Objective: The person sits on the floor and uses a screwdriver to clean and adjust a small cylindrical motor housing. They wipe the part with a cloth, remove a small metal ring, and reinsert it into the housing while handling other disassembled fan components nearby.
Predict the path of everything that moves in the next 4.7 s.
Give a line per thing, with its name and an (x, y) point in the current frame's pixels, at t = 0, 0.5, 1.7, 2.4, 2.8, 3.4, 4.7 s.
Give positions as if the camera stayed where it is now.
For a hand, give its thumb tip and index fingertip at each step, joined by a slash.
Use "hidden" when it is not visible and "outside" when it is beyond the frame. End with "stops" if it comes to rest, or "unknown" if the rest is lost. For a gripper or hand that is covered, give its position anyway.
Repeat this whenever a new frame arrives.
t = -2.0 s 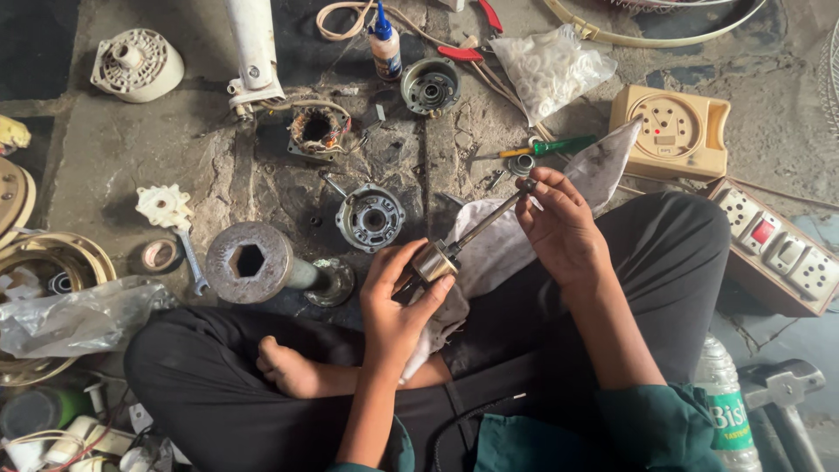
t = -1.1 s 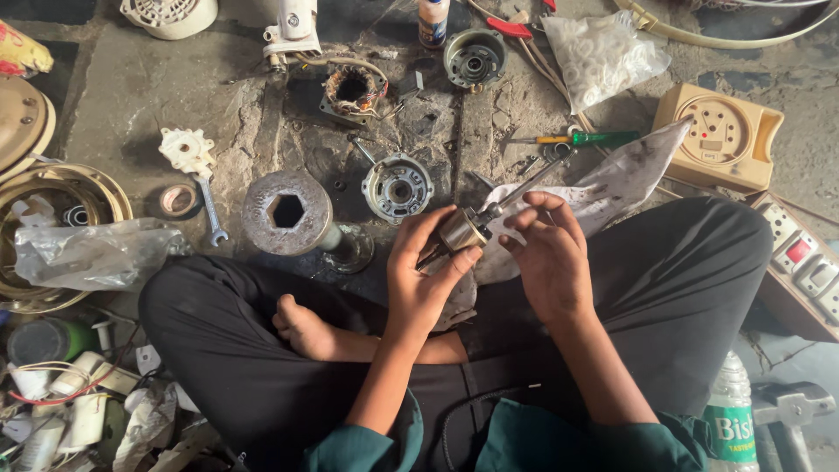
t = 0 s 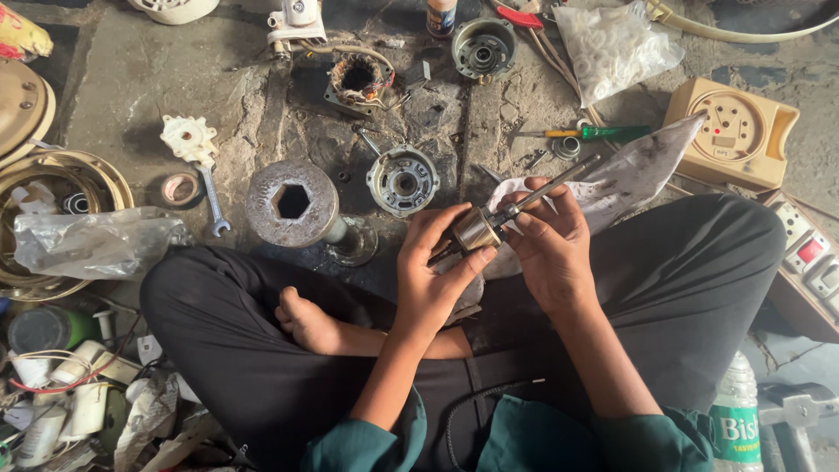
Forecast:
metal rotor with long shaft: (494, 220) (493, 222) (491, 214) (501, 238) (502, 235) (499, 228) (489, 216)
small dark metal ring: (511, 211) (510, 213) (504, 206) hidden hidden (567, 153) (501, 201)
right hand: (524, 220)/(537, 184) (524, 220)/(538, 187) (562, 212)/(543, 192) (511, 212)/(507, 202) (518, 220)/(505, 212) (588, 168)/(579, 151) (527, 202)/(526, 178)

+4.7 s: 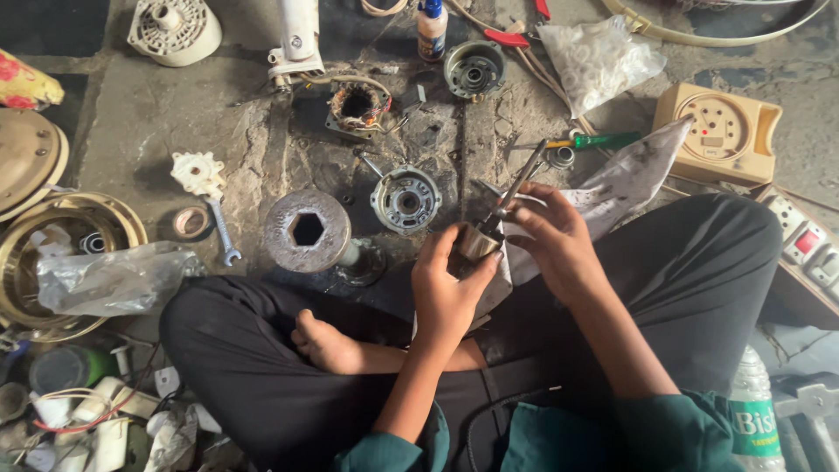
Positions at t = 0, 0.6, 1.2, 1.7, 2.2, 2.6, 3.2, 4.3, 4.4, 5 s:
metal rotor with long shaft: (490, 227) (492, 233) (499, 238) (512, 254) (516, 254) (517, 251) (490, 235) (478, 233) (478, 231) (485, 237)
stained white cloth: (596, 207) (596, 207) (569, 247) (545, 251) (563, 252) (558, 276) (546, 261) (587, 242) stops
small dark metal ring: (502, 212) (502, 182) (501, 154) (501, 154) (501, 154) (501, 154) (501, 154) (501, 152) (504, 149) (534, 167)
left hand: (496, 256)/(467, 225) (496, 260)/(467, 227) (490, 274)/(473, 228) (508, 287)/(493, 240) (515, 277)/(498, 246) (501, 277)/(512, 256) (487, 258)/(468, 230) (482, 244)/(479, 226) (481, 243)/(477, 229) (500, 250)/(476, 235)
right hand: (526, 211)/(524, 188) (574, 117)/(572, 108) (548, 240)/(543, 220) (544, 253)/(525, 232) (553, 261)/(529, 240) (548, 251)/(530, 244) (555, 291)/(547, 265) (484, 150)/(483, 133) (488, 148)/(488, 128) (556, 153)/(553, 155)

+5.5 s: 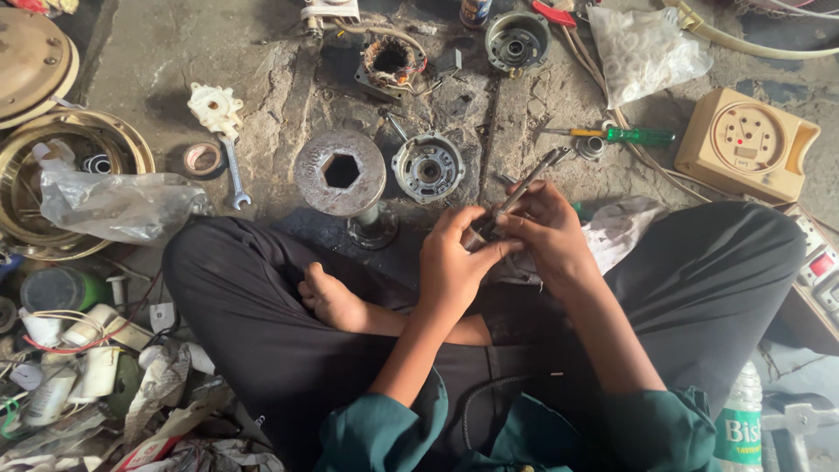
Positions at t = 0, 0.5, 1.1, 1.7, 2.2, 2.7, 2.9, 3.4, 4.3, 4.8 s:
metal rotor with long shaft: (499, 214) (495, 214) (496, 213) (497, 213) (496, 214) (495, 214) (495, 215) (495, 213) (502, 230) (500, 231)
small dark metal ring: (503, 212) (501, 212) (501, 208) (502, 209) (501, 210) (501, 211) (500, 211) (500, 210) (552, 190) (579, 179)
right hand: (504, 219)/(515, 191) (515, 208)/(521, 189) (542, 202)/(534, 184) (516, 211)/(520, 178) (511, 212)/(519, 180) (511, 212)/(519, 181) (510, 213)/(518, 181) (512, 214)/(523, 188) (653, 165)/(660, 152) (594, 181)/(593, 174)

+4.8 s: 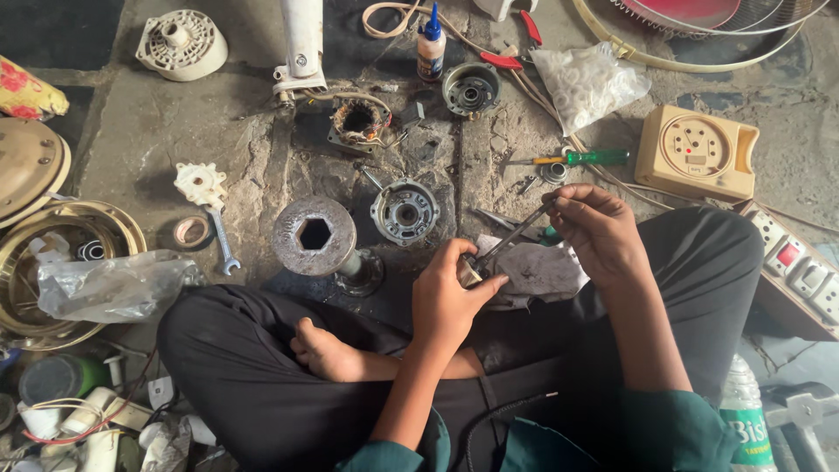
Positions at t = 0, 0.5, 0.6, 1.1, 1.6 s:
small dark metal ring: (549, 202) (550, 202) (547, 202) (511, 222) (549, 198)
right hand: (566, 201)/(564, 194) (564, 204)/(568, 188) (559, 206)/(565, 186) (536, 220)/(530, 210) (569, 196)/(559, 186)

